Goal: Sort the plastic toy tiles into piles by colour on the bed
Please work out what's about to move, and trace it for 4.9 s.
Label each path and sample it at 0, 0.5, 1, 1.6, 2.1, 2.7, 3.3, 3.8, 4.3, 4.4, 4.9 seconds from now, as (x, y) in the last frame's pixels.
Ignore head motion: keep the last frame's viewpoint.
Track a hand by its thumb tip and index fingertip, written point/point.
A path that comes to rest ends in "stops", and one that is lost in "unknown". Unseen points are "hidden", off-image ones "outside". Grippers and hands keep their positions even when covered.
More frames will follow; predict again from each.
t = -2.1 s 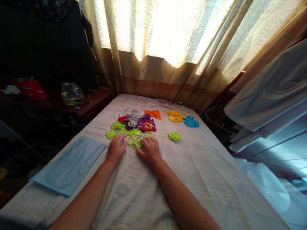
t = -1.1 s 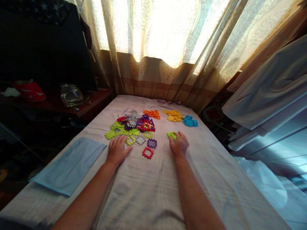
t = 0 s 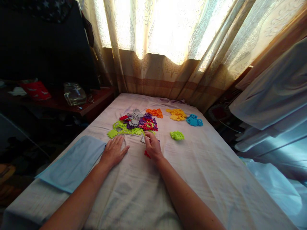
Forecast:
lime green frame tile: (145, 134) (184, 132) (183, 135) hidden hidden hidden hidden hidden hidden hidden hidden
lime green frame tile: (151, 134) (151, 134) (151, 134) (150, 134) (156, 129) (173, 131) hidden hidden hidden hidden hidden
small lime green tile: (150, 125) (150, 125) (150, 125) (150, 125) (150, 125) (150, 125) (149, 125) (157, 123) (158, 126) (158, 126) (172, 124)
left hand: (127, 146)/(123, 137) (121, 143)/(120, 142) (118, 142)/(116, 143) (137, 138)/(136, 139) stops
right hand: (146, 137)/(143, 135) (185, 135)/(183, 133) (184, 136)/(182, 132) (154, 136)/(151, 135) (157, 133)/(156, 132) (174, 131)/(173, 132) (152, 129)/(150, 123) (158, 124)/(159, 122) (159, 128)/(158, 124) (156, 129)/(158, 126) (170, 126)/(173, 124)

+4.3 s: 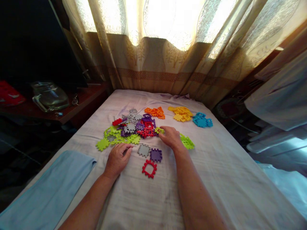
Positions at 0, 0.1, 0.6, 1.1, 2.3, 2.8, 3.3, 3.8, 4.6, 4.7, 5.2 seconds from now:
small lime green tile: (159, 131) (159, 131) (176, 128) hidden hidden hidden hidden hidden hidden hidden hidden
lime green tile: hidden hidden hidden hidden (139, 136) (172, 137) (169, 138) (169, 138) hidden hidden hidden
solid lime green tile: (134, 139) (134, 139) (134, 139) (134, 139) (134, 139) (134, 139) (133, 139) (133, 139) (169, 138) (176, 139) (175, 143)
left hand: (130, 148)/(132, 148) (130, 148)/(132, 148) (131, 149)/(132, 148) (130, 148)/(132, 148) (122, 143)/(125, 141) (122, 144)/(125, 141) (119, 142)/(122, 139) stops
right hand: (160, 133)/(160, 128) (157, 135)/(158, 130) (173, 130)/(177, 127) (167, 129)/(165, 128) (143, 138)/(144, 137) (175, 140)/(174, 139) (136, 144)/(137, 139) (135, 144)/(137, 140) (169, 142)/(168, 138) (176, 145)/(174, 140) (175, 142)/(172, 140)

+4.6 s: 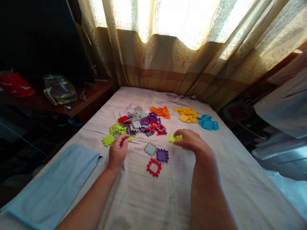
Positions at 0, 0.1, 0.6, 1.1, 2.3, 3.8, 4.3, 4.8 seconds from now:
solid lime green tile: (175, 138) (181, 139) (181, 144) hidden hidden hidden hidden hidden
lime green frame tile: hidden hidden hidden hidden hidden (115, 130) (120, 131) (123, 129)
left hand: (127, 139)/(128, 136) (127, 139)/(128, 137) (126, 139)/(128, 136) (136, 134)/(132, 127) (131, 119)/(131, 118) (117, 133)/(110, 126) (117, 133)/(116, 129) (119, 134)/(118, 131)
right hand: (175, 142)/(174, 138) (181, 145)/(179, 140) (181, 142)/(177, 140) (166, 141)/(164, 141) (171, 137)/(169, 138) (193, 133)/(190, 133) (185, 132)/(183, 132) (183, 132)/(181, 131)

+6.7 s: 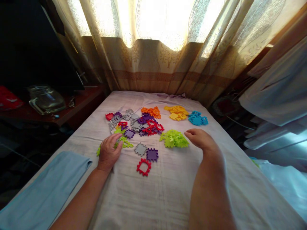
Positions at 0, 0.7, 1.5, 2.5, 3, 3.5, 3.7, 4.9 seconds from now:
lime green tile: (128, 144) (125, 141) (182, 147) (179, 151) hidden hidden hidden hidden
lime green frame tile: hidden hidden (111, 145) (111, 143) (143, 159) (174, 141) (184, 138) hidden
solid lime green square tile: (99, 151) (99, 151) (99, 151) (99, 151) (99, 151) (99, 151) (103, 147) (134, 161)
left hand: (121, 141)/(121, 135) (124, 145)/(126, 141) (111, 147)/(113, 141) (108, 146)/(109, 143) (136, 161)/(140, 157) (120, 151)/(122, 144) (107, 148)/(104, 140) (136, 162)/(135, 147)
right hand: (185, 133)/(184, 135) (137, 143)/(139, 142) (187, 146)/(183, 146) (185, 146)/(182, 144) (149, 163)/(147, 159) (174, 146)/(173, 146) (186, 143)/(184, 145) (150, 159)/(148, 156)

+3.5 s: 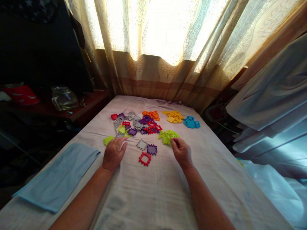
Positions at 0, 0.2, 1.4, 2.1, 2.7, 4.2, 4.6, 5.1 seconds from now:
lime green frame tile: (171, 137) (179, 136) hidden hidden hidden hidden hidden hidden
solid lime green square tile: (108, 141) (111, 140) (139, 149) (169, 138) (177, 144) hidden hidden hidden
solid lime green tile: (122, 130) (122, 130) (122, 130) (122, 130) (122, 130) (160, 141) (164, 147) (164, 147)
grey square tile: (120, 138) (120, 138) (120, 138) (120, 138) (119, 137) (116, 143) stops
left hand: (125, 143)/(127, 139) (113, 142)/(110, 135) (138, 154)/(139, 140) (135, 153)/(135, 139) (121, 138)/(120, 133) (153, 141)/(154, 140) (145, 139)/(145, 138) (129, 139)/(125, 138)
right hand: (171, 140)/(170, 142) (181, 139)/(179, 142) (150, 151)/(149, 149) (173, 138)/(172, 140) (183, 138)/(181, 139) (180, 141)/(177, 142) (181, 140)/(177, 143) (177, 142)/(174, 143)

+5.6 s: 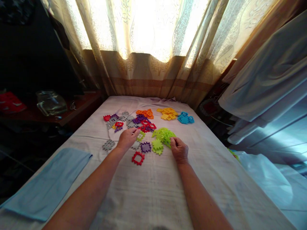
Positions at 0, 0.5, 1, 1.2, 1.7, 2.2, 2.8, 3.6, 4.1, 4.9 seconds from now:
pile of lime green tiles: (164, 138) (163, 137) (166, 134) (173, 132) (185, 133) (188, 135) (197, 134) (198, 133) (196, 131) (199, 133)
left hand: (139, 130)/(139, 135) (148, 150)/(149, 142) (141, 150)/(143, 142) stops
right hand: (172, 138)/(169, 140) (155, 148)/(155, 138) (151, 143)/(152, 136) (159, 139)/(160, 133) (165, 130)/(167, 123) (165, 133)/(166, 131) (175, 129)/(176, 125) (180, 131)/(181, 128) (185, 132)/(192, 126) (176, 128)/(176, 128)

